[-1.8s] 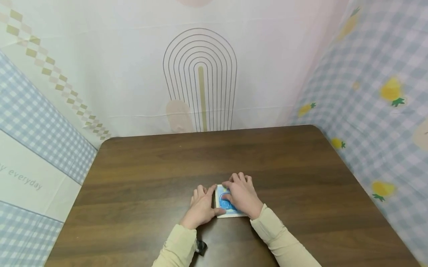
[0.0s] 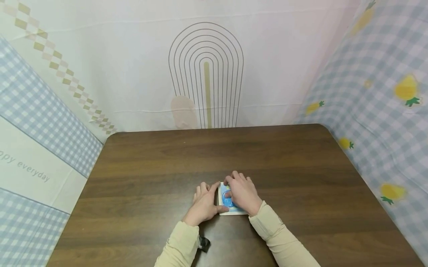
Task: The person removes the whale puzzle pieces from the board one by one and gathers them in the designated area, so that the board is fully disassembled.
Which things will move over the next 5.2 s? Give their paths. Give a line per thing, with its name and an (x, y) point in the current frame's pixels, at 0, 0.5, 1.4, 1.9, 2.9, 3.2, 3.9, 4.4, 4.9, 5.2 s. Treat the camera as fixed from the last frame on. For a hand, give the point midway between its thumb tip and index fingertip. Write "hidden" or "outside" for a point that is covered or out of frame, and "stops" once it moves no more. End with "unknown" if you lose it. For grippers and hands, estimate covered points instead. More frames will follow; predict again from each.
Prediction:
light blue corner puzzle piece: (224, 188) (225, 188) (225, 188) (224, 187) (255, 180) (269, 181) (271, 187) stops
right hand: (226, 190) (226, 190) (227, 189) (224, 189) (258, 175) (272, 177) (273, 183) stops

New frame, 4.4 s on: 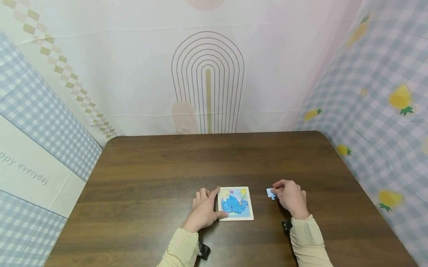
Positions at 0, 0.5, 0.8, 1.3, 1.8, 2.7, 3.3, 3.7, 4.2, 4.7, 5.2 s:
right hand: (273, 188) (274, 189) (274, 190) (271, 184) (247, 191) (238, 198) stops

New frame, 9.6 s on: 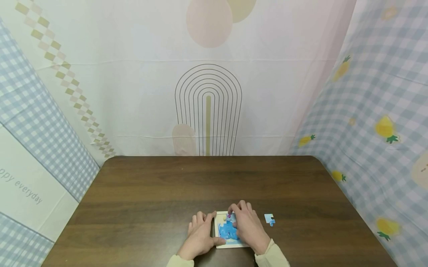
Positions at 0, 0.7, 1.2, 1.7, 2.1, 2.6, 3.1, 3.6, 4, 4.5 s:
puzzle piece with pink spot: (231, 217) (231, 217) (231, 217) (237, 216) (269, 204) (289, 211) (287, 214) stops
right hand: (233, 218) (233, 219) (232, 217) (239, 213) (273, 203) (294, 209) (292, 213) stops

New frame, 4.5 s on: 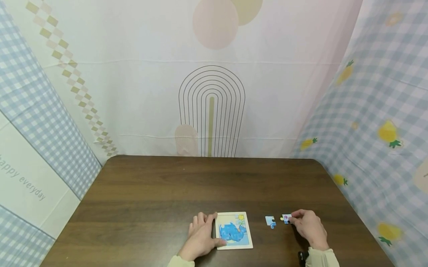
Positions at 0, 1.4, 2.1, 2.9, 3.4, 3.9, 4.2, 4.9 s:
right hand: (291, 217) (280, 211) (245, 217) (240, 223) stops

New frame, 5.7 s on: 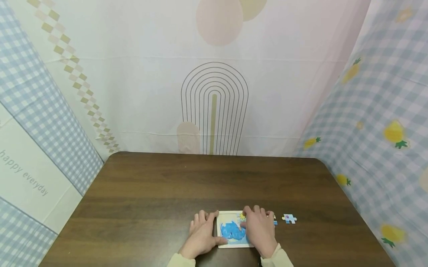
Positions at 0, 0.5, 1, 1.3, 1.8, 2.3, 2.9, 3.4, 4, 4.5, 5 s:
right hand: (243, 220) (243, 219) (243, 223) (243, 220) (242, 220) (243, 221) (244, 220) (244, 220) (245, 221) (242, 219) (248, 212)

